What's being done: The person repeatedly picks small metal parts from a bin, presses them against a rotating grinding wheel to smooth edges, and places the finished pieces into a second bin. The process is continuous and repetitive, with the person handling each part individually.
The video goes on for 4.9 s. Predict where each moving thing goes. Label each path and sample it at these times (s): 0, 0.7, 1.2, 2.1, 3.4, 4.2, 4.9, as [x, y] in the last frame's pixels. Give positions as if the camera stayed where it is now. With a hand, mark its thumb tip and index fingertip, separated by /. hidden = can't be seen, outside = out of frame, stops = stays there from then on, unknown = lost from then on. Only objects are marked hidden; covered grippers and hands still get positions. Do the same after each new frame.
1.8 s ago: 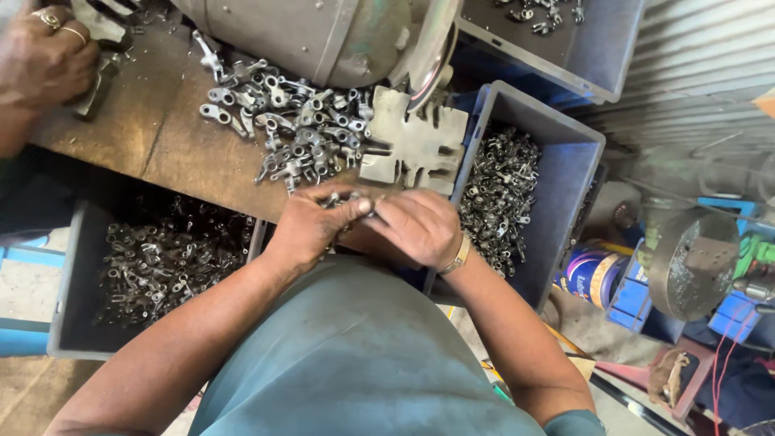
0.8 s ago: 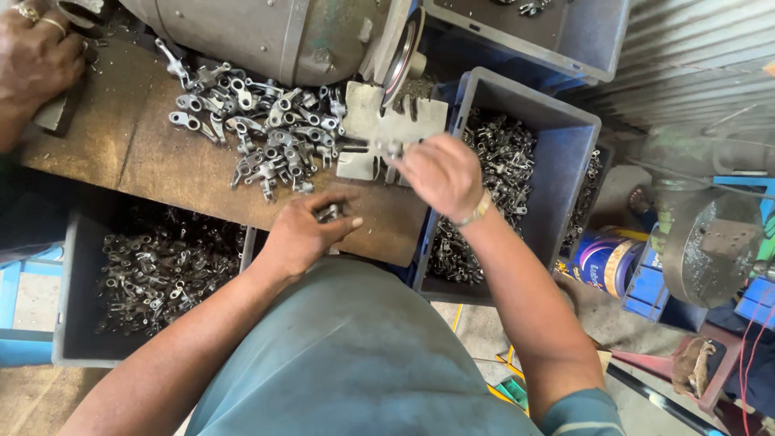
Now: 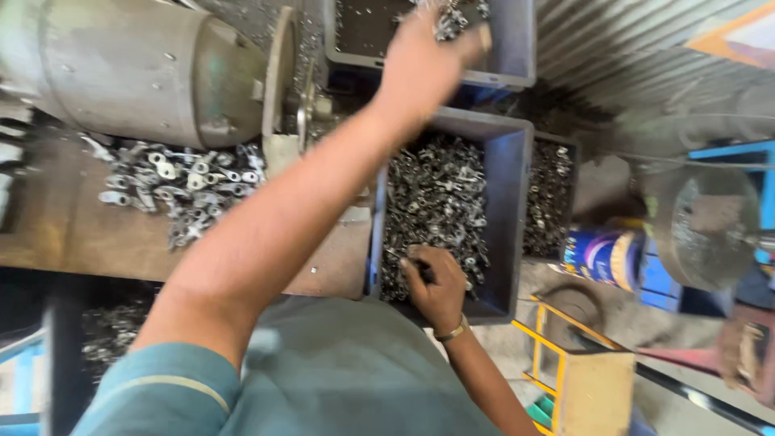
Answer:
small metal rocker arm: hidden hidden [276, 226] [311, 159] [302, 227] [319, 172] [217, 229]
short dark metal rod: [423, 268] [340, 264] [336, 233] [327, 177] hidden [339, 188] hidden
left hand: [499, 18]/outside [135, 185]/[116, 160] [256, 222]/[261, 211] [293, 256]/[293, 243] [292, 237]/[300, 214] [293, 237]/[288, 210] [207, 249]/[201, 231]
right hand: [406, 262]/[415, 256] [323, 259]/[324, 251] [297, 252]/[295, 225] [302, 170]/[323, 166] [307, 240]/[316, 238] [319, 189]/[339, 185] [335, 228]/[353, 185]

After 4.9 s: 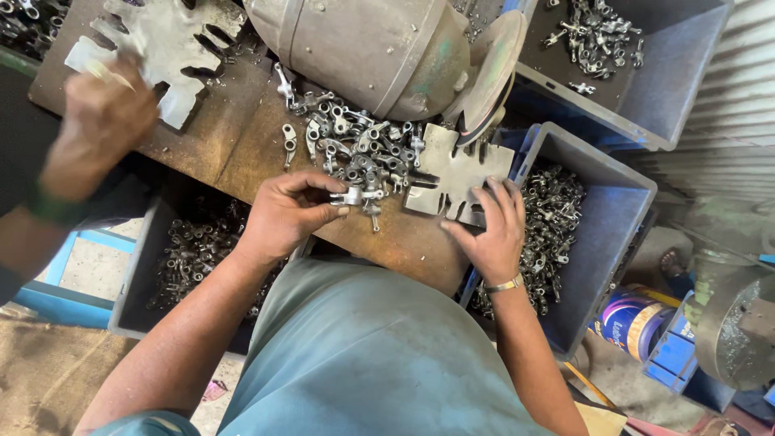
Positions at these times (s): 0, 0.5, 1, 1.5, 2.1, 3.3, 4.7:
small metal rocker arm: [356, 195] [361, 187] [284, 78] [304, 105] stops
small metal rocker arm: hidden hidden hidden [420, 219] [456, 172] [447, 169] hidden
handful of metal rocker arms: hidden hidden hidden hidden [397, 230] [401, 235] [365, 196]
short dark metal rod: hidden hidden hidden [438, 227] [468, 193] [459, 189] [448, 199]
left hand: [341, 210]/[342, 193] [352, 195]/[347, 178] [305, 82]/[279, 77] [417, 233]/[423, 195] [413, 244]/[411, 227] [412, 248]/[410, 233] [389, 207]/[382, 169]
right hand: [443, 224]/[477, 191] [445, 218]/[474, 194] [425, 230]/[433, 216] [419, 239]/[439, 217] [451, 183]/[468, 172] [443, 179]/[461, 177] [433, 194]/[449, 179]

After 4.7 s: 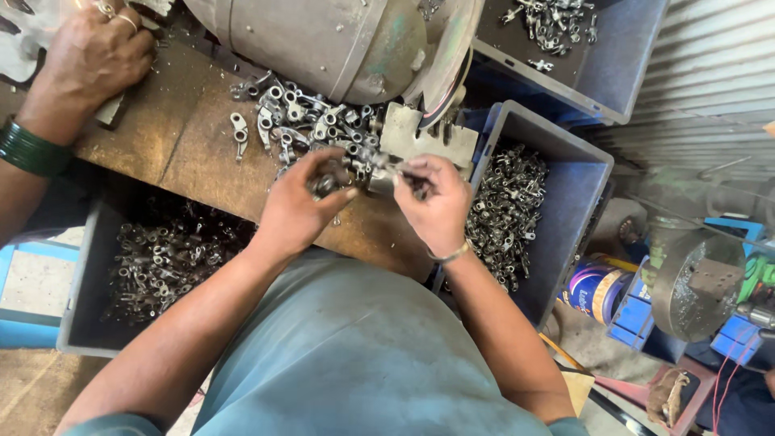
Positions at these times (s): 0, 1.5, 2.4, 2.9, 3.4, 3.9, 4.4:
small metal rocker arm: [380, 163] [420, 134] [400, 203] [418, 130] [405, 189] [358, 231] [344, 210]
handful of metal rocker arms: [326, 184] [353, 227] [368, 200] [356, 220] [357, 207] [328, 225] [298, 218]
short dark metal rod: [413, 182] [435, 153] hidden hidden hidden hidden hidden
left hand: [352, 194]/[343, 155] [372, 235]/[366, 226] [393, 215]/[400, 198] [381, 230]/[379, 216] [385, 219]/[381, 181] [346, 235]/[351, 223] [325, 226]/[322, 216]
right hand: [397, 178]/[413, 162] [408, 140]/[437, 145] [410, 216]/[423, 213] [417, 144]/[437, 142] [413, 207]/[425, 206] [373, 245]/[379, 235] [352, 130]/[368, 110]

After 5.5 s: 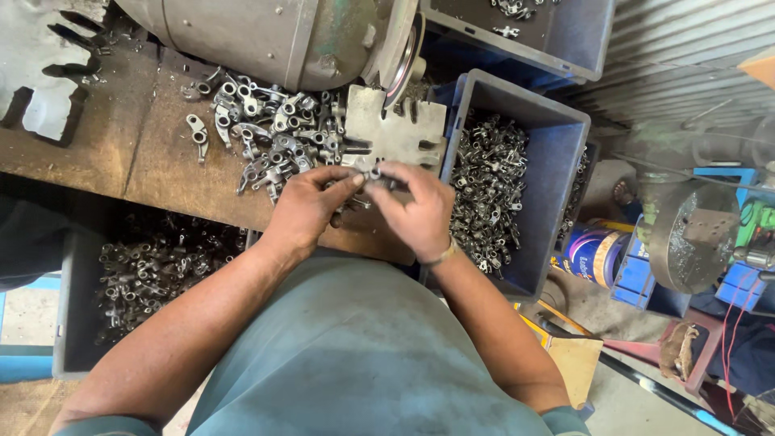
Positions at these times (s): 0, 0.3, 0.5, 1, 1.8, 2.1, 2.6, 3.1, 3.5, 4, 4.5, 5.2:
small metal rocker arm: [372, 174] [390, 137] [387, 124] [382, 108] [377, 192] [385, 145] [392, 123] [334, 248] hidden hidden hidden hidden
small metal rocker arm: hidden hidden hidden hidden hidden hidden hidden hidden [350, 169] [365, 182] [387, 123] [387, 114]
handful of metal rocker arms: [348, 201] [341, 214] [340, 222] [325, 225] [344, 185] [328, 172] [333, 217] [317, 243] [307, 201] [334, 189] [349, 225] [321, 240]
short dark metal rod: [394, 184] [410, 154] [405, 142] [402, 127] [402, 150] [402, 160] [410, 142] [402, 157] [396, 170] [388, 186] [400, 143] [407, 133]
left hand: [359, 181]/[362, 179] [358, 207]/[359, 202] [358, 219]/[360, 215] [351, 225]/[349, 227] [369, 198]/[377, 180] [358, 172]/[358, 158] [354, 217]/[358, 202] [335, 222]/[339, 219] [334, 202]/[333, 187] [357, 182]/[354, 180] [368, 216]/[367, 213] [321, 228]/[338, 225]
right hand: [367, 185]/[384, 163] [383, 150]/[407, 133] [376, 134]/[402, 125] [373, 112]/[400, 110] [378, 202]/[395, 198] [381, 153]/[401, 154] [380, 142]/[405, 138] [311, 145]/[312, 116] [364, 168]/[369, 132] [371, 197]/[383, 175] [371, 135]/[396, 126] [376, 121]/[406, 120]

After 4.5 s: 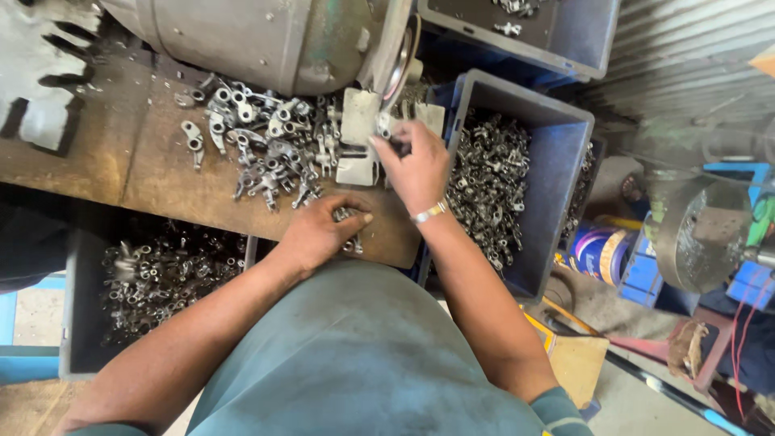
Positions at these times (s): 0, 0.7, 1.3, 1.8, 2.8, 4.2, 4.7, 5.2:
small metal rocker arm: [385, 125] [385, 116] [377, 217] [377, 159] [332, 206] hidden hidden hidden
handful of metal rocker arms: [348, 228] [319, 244] [341, 213] [328, 195] [309, 236] [431, 241] [462, 216] hidden
short dark metal rod: [398, 145] [405, 135] hidden hidden [352, 224] hidden hidden hidden
left hand: [367, 219]/[365, 216] [318, 232]/[335, 229] [365, 225]/[370, 204] [356, 203]/[356, 180] [333, 216]/[336, 218] [428, 246]/[423, 226] [454, 252]/[468, 225] [342, 242]/[339, 229]
right hand: [368, 137]/[394, 128] [374, 123]/[404, 121] [391, 234]/[392, 228] [379, 165]/[390, 164] [337, 227]/[339, 214] [464, 209]/[416, 200] [468, 203]/[449, 192] [571, 56]/[584, 38]

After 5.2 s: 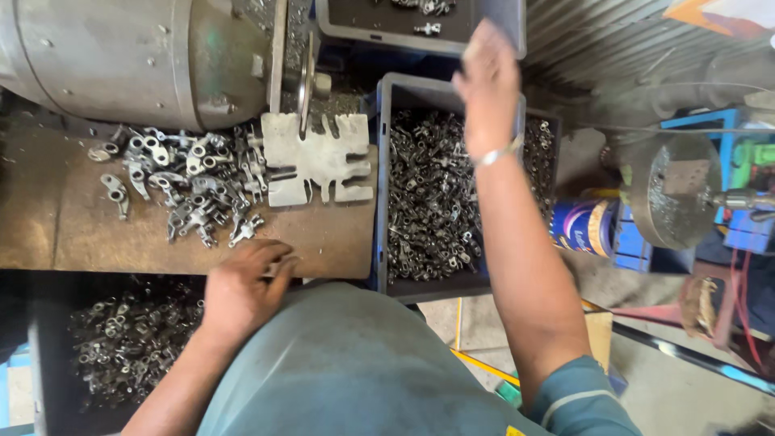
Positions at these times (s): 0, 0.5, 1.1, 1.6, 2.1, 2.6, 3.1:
left hand: [291, 262]/[286, 251] [339, 281]/[342, 262] [411, 203]/[443, 158] [419, 207]/[440, 157] [414, 204]/[437, 166] [406, 200]/[420, 172] [416, 188]/[412, 169]
right hand: [472, 41]/[487, 22] [390, 279]/[404, 207] [395, 269]/[391, 204] [398, 259]/[399, 195] [408, 257]/[401, 197] [411, 256]/[398, 203] [414, 258]/[405, 211]

